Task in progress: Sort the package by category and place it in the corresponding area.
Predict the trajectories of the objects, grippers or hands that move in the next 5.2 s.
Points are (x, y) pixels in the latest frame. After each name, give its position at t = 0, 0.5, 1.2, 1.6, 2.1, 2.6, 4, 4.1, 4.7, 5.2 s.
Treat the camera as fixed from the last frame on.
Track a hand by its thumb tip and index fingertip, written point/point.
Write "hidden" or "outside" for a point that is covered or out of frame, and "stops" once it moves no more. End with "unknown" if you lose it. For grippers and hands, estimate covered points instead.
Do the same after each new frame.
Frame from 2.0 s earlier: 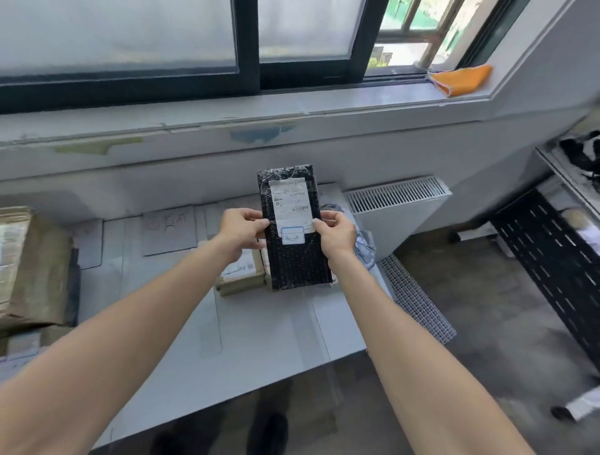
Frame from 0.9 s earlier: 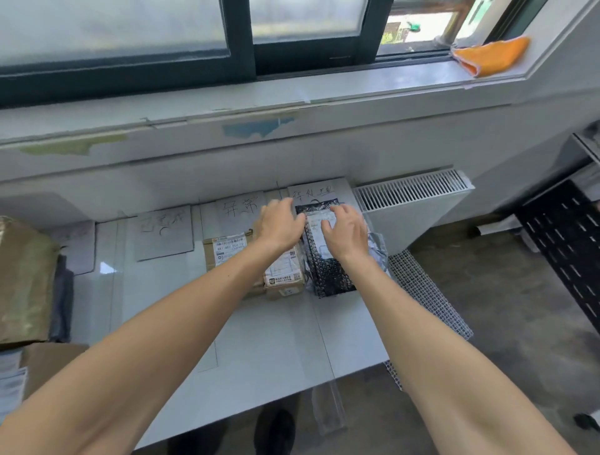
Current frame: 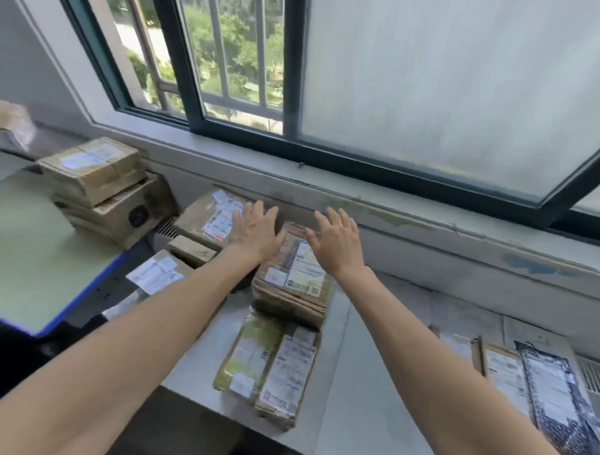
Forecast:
small box with full white label: (191, 251) (191, 251) (188, 236) (221, 230) (322, 230) (388, 230) (389, 318) (383, 327) (371, 325) (364, 330)
left hand: (285, 228)/(274, 208) (179, 247)/(170, 234) (160, 215)/(169, 227) (220, 217)/(229, 226) (316, 224)/(317, 211) (372, 254)/(370, 245) (372, 318)/(376, 309) (367, 326)/(373, 321) (366, 325)/(364, 334) (381, 265)/(376, 251)
right hand: (309, 229)/(319, 210) (199, 245)/(207, 231) (207, 251)/(211, 233) (253, 226)/(245, 205) (334, 236)/(341, 219) (418, 236)/(442, 236) (402, 318)/(403, 314) (394, 329)/(394, 320) (382, 334)/(379, 322) (383, 274)/(386, 265)

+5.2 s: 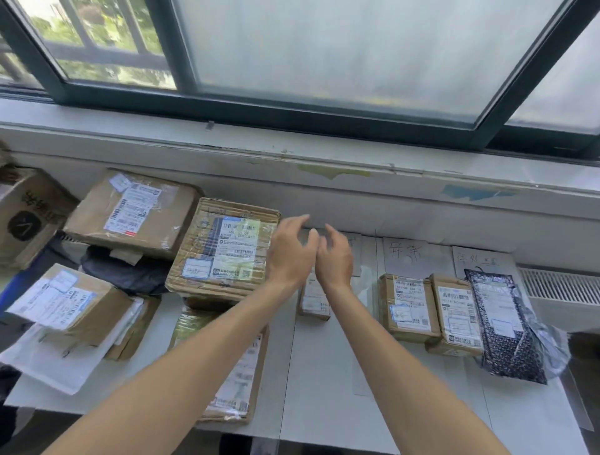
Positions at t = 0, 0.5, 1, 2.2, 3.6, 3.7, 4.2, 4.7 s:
medium brown box with label and blue sticker: (69, 304) (69, 304) (69, 304) (189, 168) (338, 222) (344, 225) (355, 253) (363, 296)
left hand: (313, 229)/(307, 214) (103, 205)/(79, 182) (13, 296)/outside (139, 165)/(153, 168) (340, 270)/(300, 202) (346, 272)/(305, 204) (326, 248)/(323, 251) (339, 300)/(345, 290)
right hand: (322, 237)/(325, 225) (133, 206)/(132, 179) (33, 318)/(67, 261) (194, 159)/(235, 159) (376, 222)/(372, 223) (369, 224)/(355, 230) (391, 240)/(382, 241) (376, 277)/(377, 289)

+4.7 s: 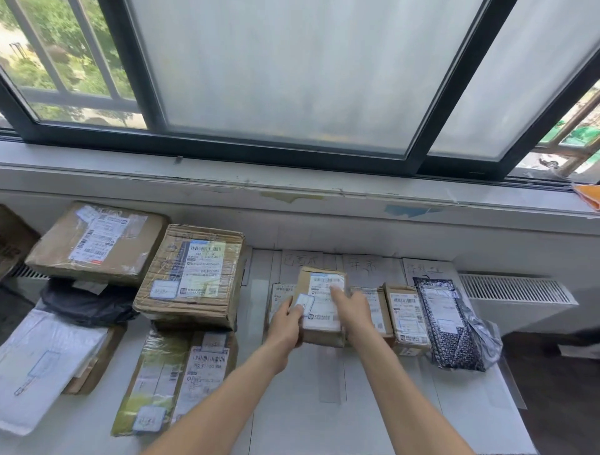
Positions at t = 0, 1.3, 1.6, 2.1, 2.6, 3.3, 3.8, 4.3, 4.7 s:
large flat brown box with red-marked label: (98, 242) (98, 242) (98, 242) (98, 242) (98, 242) (63, 232) (87, 194) (227, 243) (362, 234)
left hand: (299, 308)/(304, 300) (307, 270)/(306, 256) (247, 222)/(237, 201) (102, 252)/(89, 235) (57, 259)/(30, 244) (8, 250)/outside (32, 194)/(59, 206) (203, 205)/(214, 205) (318, 208)/(299, 203)
right hand: (331, 286)/(333, 297) (323, 277)/(329, 263) (271, 226)/(277, 207) (130, 242)/(141, 217) (105, 257)/(139, 230) (62, 246)/(107, 251) (130, 214)/(139, 222) (280, 236)/(280, 227) (401, 263)/(391, 252)

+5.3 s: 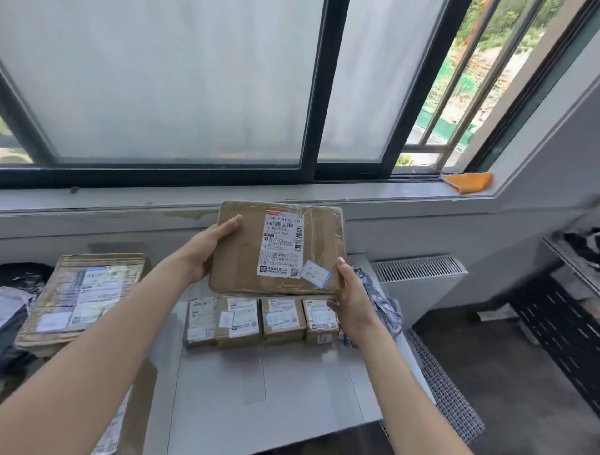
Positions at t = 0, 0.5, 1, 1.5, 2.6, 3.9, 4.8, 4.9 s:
large flat brown box with red-marked label: (278, 249) (298, 236) (312, 220) (312, 282) (320, 386) (317, 403) (317, 397) (317, 397)
left hand: (243, 219)/(246, 229) (271, 195)/(271, 208) (276, 194)/(274, 203) (273, 261)/(271, 271) (272, 366)/(271, 362) (294, 350)/(300, 340) (285, 318)/(273, 299) (282, 318)/(269, 296)
right hand: (334, 264)/(319, 264) (344, 253)/(337, 259) (359, 227)/(351, 234) (357, 282)/(349, 285) (366, 377)/(365, 384) outside (313, 331)/(323, 305) (309, 324)/(319, 296)

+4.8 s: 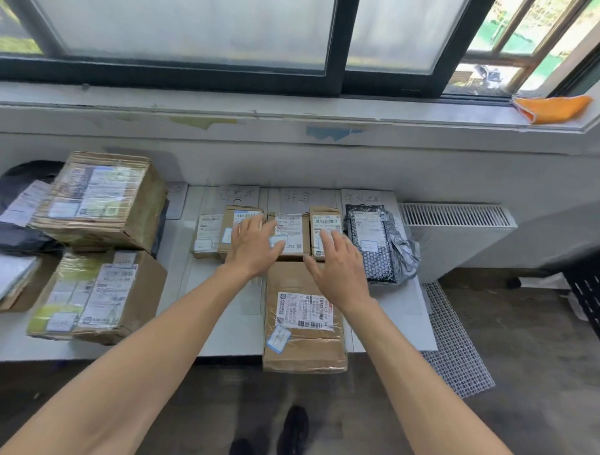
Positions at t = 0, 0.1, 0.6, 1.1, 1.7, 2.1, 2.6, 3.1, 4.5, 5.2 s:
round black plastic parcel: (23, 206) (23, 206) (23, 206) (23, 206) (23, 206) (23, 206) (23, 206) (23, 206) (23, 206) outside
left hand: (282, 239)/(274, 219) (279, 238)/(269, 216) (277, 243)/(267, 220) (290, 269)/(280, 246) (300, 299)/(300, 270) (302, 284)/(299, 257) (291, 291)/(279, 255) (274, 241)/(265, 212) outside outside
right hand: (307, 254)/(324, 231) (304, 247)/(322, 220) (299, 252)/(317, 224) (303, 291)/(322, 266) (318, 358)/(331, 380) (315, 340)/(343, 317) (317, 309)/(329, 291) (295, 243)/(306, 215) (33, 216)/(60, 195) (15, 185)/(24, 186)

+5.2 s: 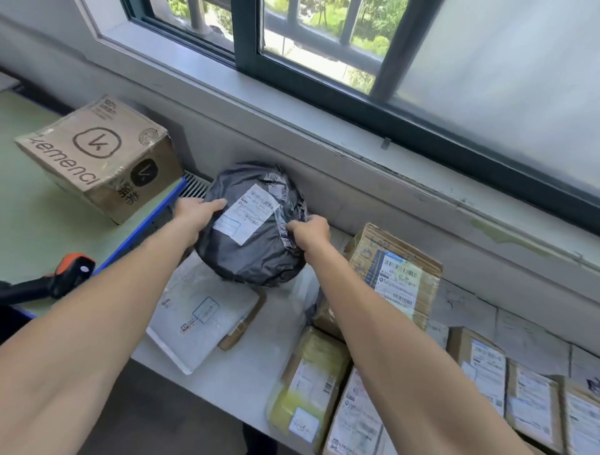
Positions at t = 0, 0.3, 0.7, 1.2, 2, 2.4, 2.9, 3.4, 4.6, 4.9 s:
round black plastic parcel: (253, 223) (273, 202) (392, 214) (513, 300) (565, 407) (537, 423) (533, 428) (523, 408) stops
left hand: (230, 200)/(214, 204) (234, 195)/(234, 198) (350, 215)/(340, 208) (508, 312)/(492, 304) (586, 413)/(567, 407) (552, 428)/(542, 421) (553, 401)/(537, 399) (562, 324)/(548, 276) (242, 244)/(225, 219) (243, 240)/(225, 216)
right hand: (286, 226)/(294, 231) (325, 204)/(327, 204) (482, 237)/(487, 237) outside outside outside outside outside (275, 250)/(288, 232) (281, 256)/(294, 243)

